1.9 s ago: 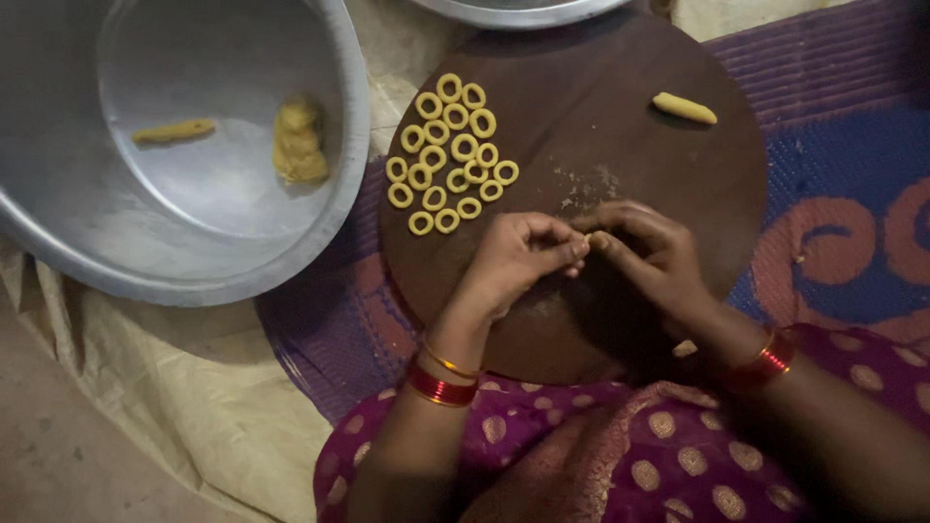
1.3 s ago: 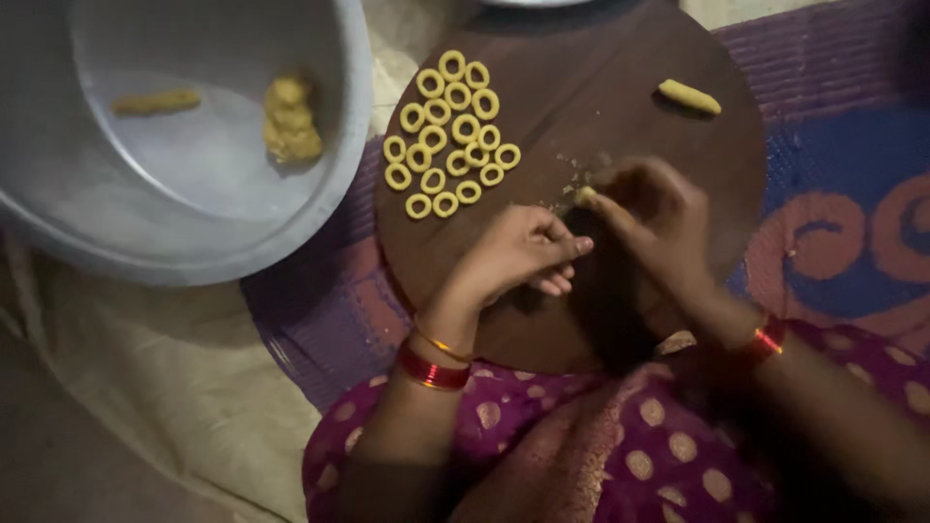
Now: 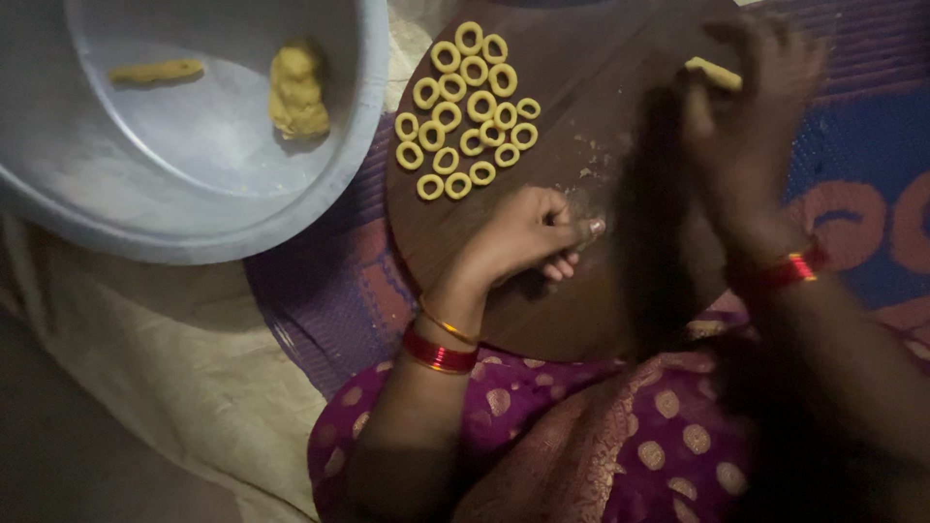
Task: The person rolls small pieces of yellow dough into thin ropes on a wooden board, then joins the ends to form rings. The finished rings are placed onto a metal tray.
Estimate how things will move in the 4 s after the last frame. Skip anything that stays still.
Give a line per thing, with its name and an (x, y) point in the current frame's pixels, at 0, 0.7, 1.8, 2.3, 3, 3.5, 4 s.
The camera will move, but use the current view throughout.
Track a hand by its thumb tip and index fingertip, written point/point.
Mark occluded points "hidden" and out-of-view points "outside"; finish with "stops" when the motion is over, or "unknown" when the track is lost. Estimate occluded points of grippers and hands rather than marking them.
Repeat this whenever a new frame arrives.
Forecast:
small yellow dough roll: (713, 73) (604, 206) hidden hidden (619, 184) stops
yellow dough ring: (523, 135) (523, 135) (523, 135) (523, 135) (552, 42) hidden hidden
left hand: (594, 222)/(560, 240) (597, 398)/(605, 391) (587, 393)/(587, 364) (592, 353)/(571, 340) (594, 342)/(561, 331) (592, 338)/(564, 328) (595, 335)/(565, 323)
right hand: (696, 82)/(708, 51) (616, 221)/(620, 183) (548, 116)/(573, 18) (563, 151)/(568, 105) (556, 43)/(572, 27) unknown

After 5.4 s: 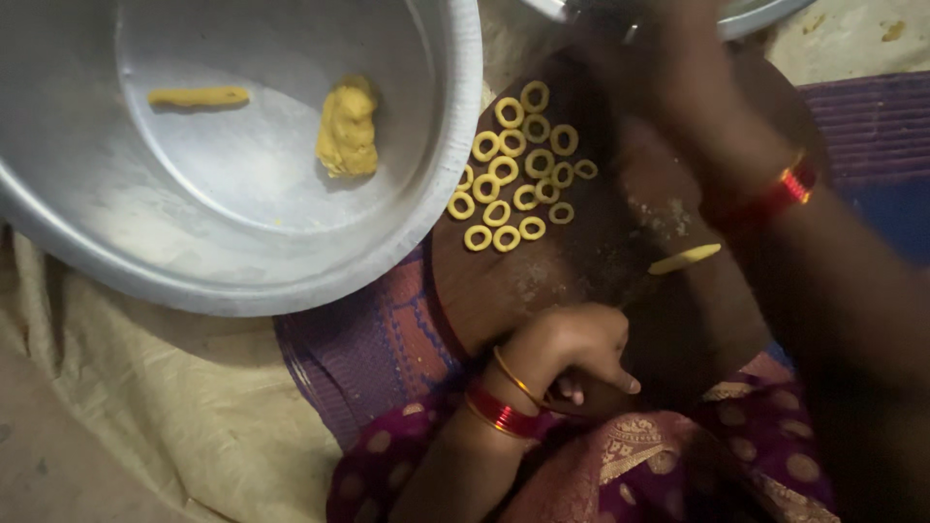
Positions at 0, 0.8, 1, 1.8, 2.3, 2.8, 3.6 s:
yellow dough ring: (535, 96) outside outside hidden hidden hidden hidden
yellow dough ring: (509, 112) (509, 112) (509, 112) (576, 18) outside hidden hidden
left hand: (636, 392)/(599, 377) (679, 358)/(660, 351) (678, 352)/(660, 346) (673, 352)/(628, 352) (672, 351)/(645, 347) (669, 351)/(636, 354) (665, 353)/(632, 354)

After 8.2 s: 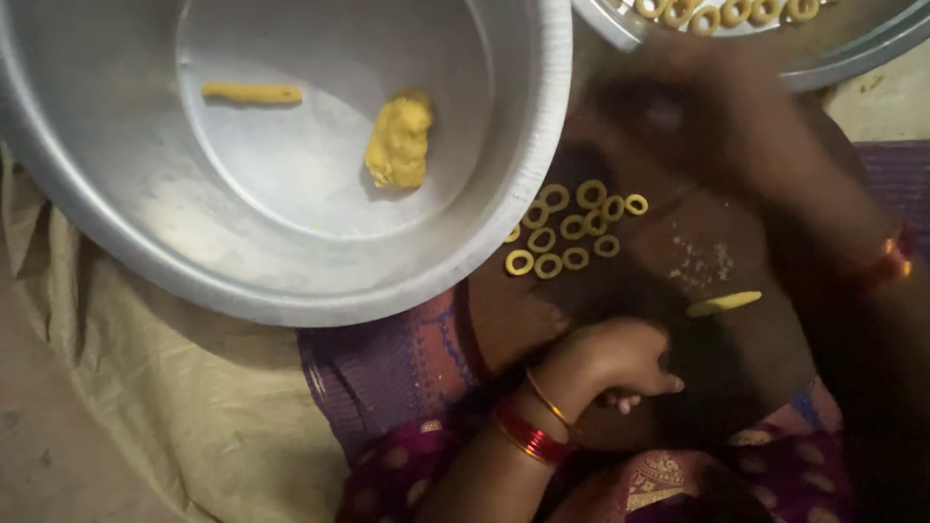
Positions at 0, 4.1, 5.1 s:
left hand: (678, 387)/(640, 391) (646, 395)/(631, 404) (654, 382)/(623, 389)
right hand: (625, 136)/(604, 110) outside (634, 20)/(630, 6)

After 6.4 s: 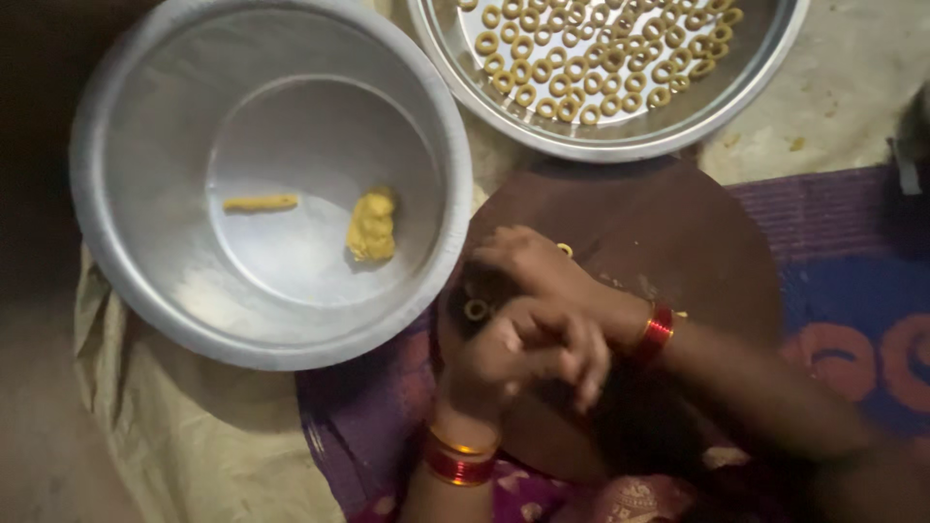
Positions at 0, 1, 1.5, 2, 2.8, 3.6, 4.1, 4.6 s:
yellow dough ring: (541, 280) (541, 280) (541, 280) (535, 282) (537, 246) (543, 247) hidden hidden
left hand: (561, 362)/(561, 376) (474, 251)/(504, 206) (488, 246)/(501, 210) (535, 285)/(527, 264) (536, 252)/(534, 236) (541, 263)/(532, 236) (517, 261)/(509, 244) (524, 279)/(518, 270)
right hand: (494, 275)/(468, 258) (476, 34)/(478, 24) (565, 235)/(558, 218) (564, 278)/(562, 258) (534, 80)/(545, 68) (560, 252)/(560, 227) unknown

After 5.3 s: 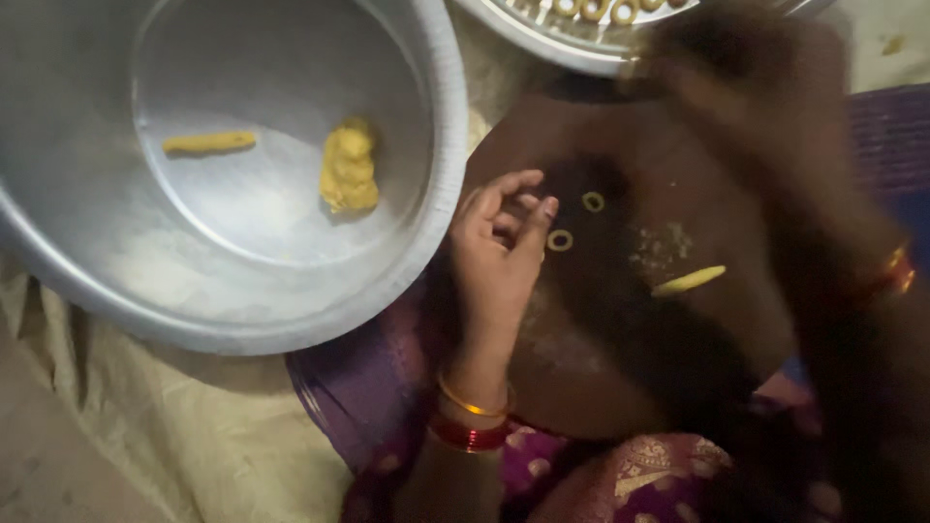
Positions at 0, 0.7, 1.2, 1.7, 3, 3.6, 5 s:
yellow dough ring: hidden (506, 228) (554, 219) hidden hidden hidden hidden
left hand: (555, 208)/(540, 181) (505, 211)/(496, 197) (548, 221)/(542, 205) (526, 200)/(516, 186) (539, 194)/(534, 186) (501, 186)/(497, 182) (490, 189)/(479, 180)
right hand: (654, 79)/(660, 54) (633, 29)/(646, 14) (569, 227)/(563, 185) unknown

